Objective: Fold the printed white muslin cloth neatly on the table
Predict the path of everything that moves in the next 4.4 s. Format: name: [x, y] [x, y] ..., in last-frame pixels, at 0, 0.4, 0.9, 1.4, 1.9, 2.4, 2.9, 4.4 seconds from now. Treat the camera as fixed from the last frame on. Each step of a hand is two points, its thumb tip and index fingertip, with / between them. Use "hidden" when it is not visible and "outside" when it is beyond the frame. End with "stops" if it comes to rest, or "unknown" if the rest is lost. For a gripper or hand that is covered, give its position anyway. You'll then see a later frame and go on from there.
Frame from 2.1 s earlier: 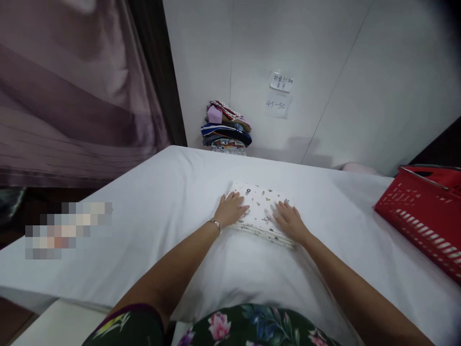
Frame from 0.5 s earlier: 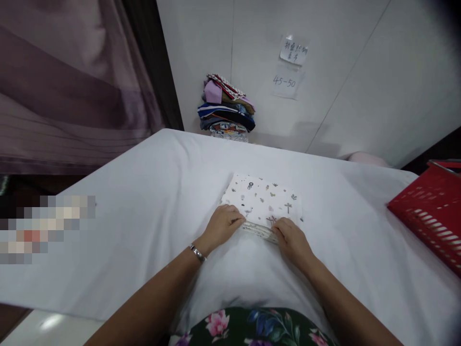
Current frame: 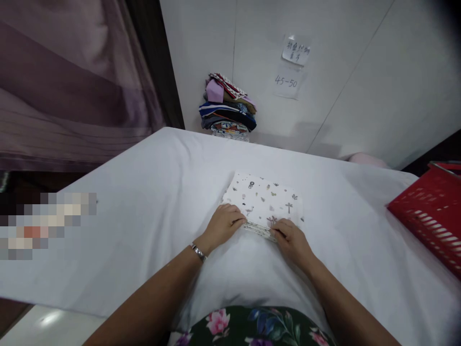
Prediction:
left hand: [245, 220]/[246, 223] [245, 219]/[246, 222] [242, 222]/[250, 224] [249, 224]/[251, 227] [248, 224]/[250, 227] [245, 226]/[250, 228] [232, 215]/[228, 220] [235, 191]/[227, 198]
right hand: [274, 230]/[271, 233] [274, 229]/[270, 233] [273, 229]/[270, 232] [273, 229]/[269, 232] [271, 234]/[268, 232] [273, 236]/[267, 235] [262, 234]/[255, 232] [296, 210]/[301, 201]

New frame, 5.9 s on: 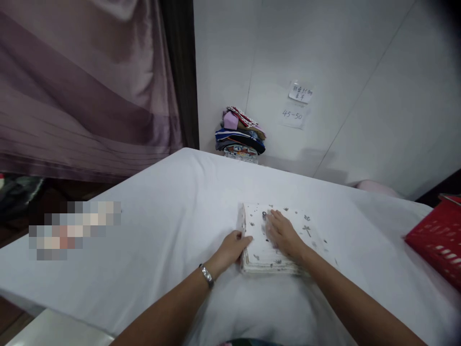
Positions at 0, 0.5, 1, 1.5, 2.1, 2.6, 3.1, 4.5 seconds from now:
printed white muslin cloth: [282, 237] [281, 236] [281, 238] [281, 238] [274, 233] [282, 196] [276, 205] [277, 204]
left hand: [253, 236]/[248, 239] [250, 242]/[246, 237] [251, 241]/[246, 234] [250, 239]/[245, 231] [240, 224]/[232, 216] [255, 185]/[248, 180] [250, 200]/[245, 198] [306, 228]/[308, 224]
right hand: [268, 227]/[265, 216] [245, 223]/[243, 211] [256, 235]/[253, 219] [312, 226]/[317, 219] [307, 235]/[313, 225] [315, 192]/[325, 188] [312, 216]/[309, 214] [311, 235]/[312, 221]

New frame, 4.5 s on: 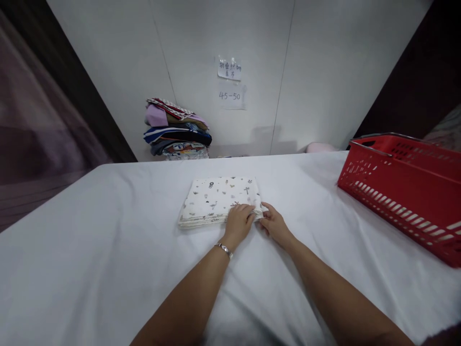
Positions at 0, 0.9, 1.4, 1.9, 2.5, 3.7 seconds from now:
left hand: [254, 214]/[256, 209] [254, 217]/[258, 213] [252, 222]/[254, 218] [189, 221]/[193, 219] [186, 218]/[180, 225] [183, 216]/[180, 227]
right hand: [260, 219]/[261, 203] [261, 218]/[263, 215] [258, 214]/[261, 206] [258, 215]/[262, 205] [259, 213]/[261, 206] [258, 214]/[262, 209]

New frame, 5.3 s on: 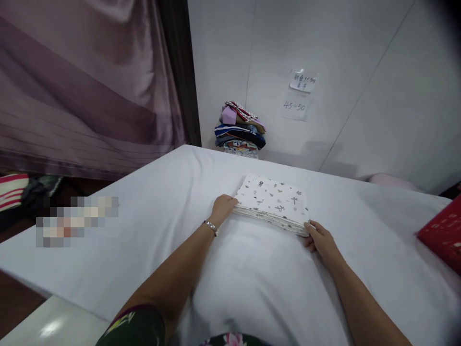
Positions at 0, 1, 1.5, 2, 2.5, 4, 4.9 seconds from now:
left hand: [236, 201]/[234, 208] [239, 204]/[246, 206] [250, 207]/[252, 208] [248, 206]/[252, 207] [248, 208]/[251, 209] [263, 192]/[256, 185] [261, 191]/[255, 182]
right hand: [305, 223]/[306, 221] [302, 226]/[297, 221] [298, 221]/[293, 223] [301, 224]/[294, 223] [299, 227]/[293, 224] [280, 201]/[287, 195] [280, 192]/[288, 187]

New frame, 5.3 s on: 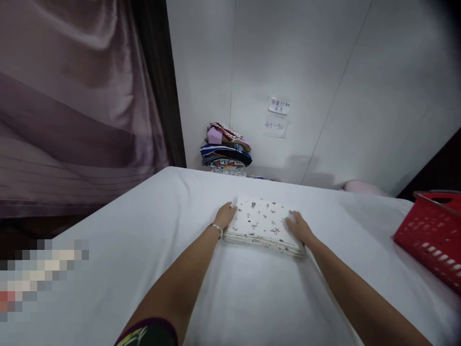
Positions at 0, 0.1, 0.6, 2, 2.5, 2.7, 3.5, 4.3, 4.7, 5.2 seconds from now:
printed white muslin cloth: [264, 224] [264, 224] [280, 234] [278, 235] [279, 235] [279, 235] [279, 235] [279, 234] [275, 232] [277, 230]
left hand: [237, 206]/[234, 203] [236, 210]/[231, 209] [252, 242]/[243, 235] [259, 266]/[256, 273] [257, 261]/[253, 266] [254, 258]/[252, 259] [253, 254]/[252, 248] [240, 220]/[238, 210] [238, 216]/[241, 212] [262, 234]/[266, 232]
right hand: [287, 218]/[292, 210] [293, 224]/[297, 216] [310, 233]/[315, 221] [264, 274]/[258, 267] [263, 278]/[257, 265] [265, 273]/[259, 265] [277, 253]/[272, 249] [263, 280]/[255, 263] stops

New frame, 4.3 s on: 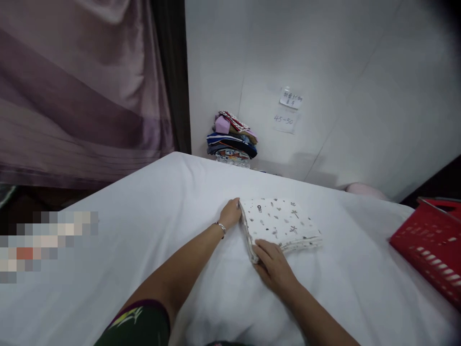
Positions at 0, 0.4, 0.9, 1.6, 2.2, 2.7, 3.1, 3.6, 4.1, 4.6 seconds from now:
printed white muslin cloth: [278, 224] [273, 222] [276, 220] [274, 219] [275, 219] [274, 219] [272, 220] [272, 221] [272, 227] [269, 229]
left hand: [240, 208]/[239, 199] [239, 204]/[242, 201] [262, 223]/[265, 221] [278, 245]/[277, 246] [278, 240]/[276, 246] [277, 249]/[279, 246] [277, 249]/[279, 250] [273, 251]/[275, 255] [268, 217]/[264, 207] [264, 217]/[259, 206]
right hand: [259, 263]/[253, 247] [258, 260]/[251, 246] [258, 262]/[252, 246] [313, 234]/[306, 235] [316, 235]/[308, 232] [316, 240]/[310, 236] [313, 229]/[312, 228] [289, 222]/[289, 210] [276, 227]/[278, 216] [277, 205]/[282, 198]

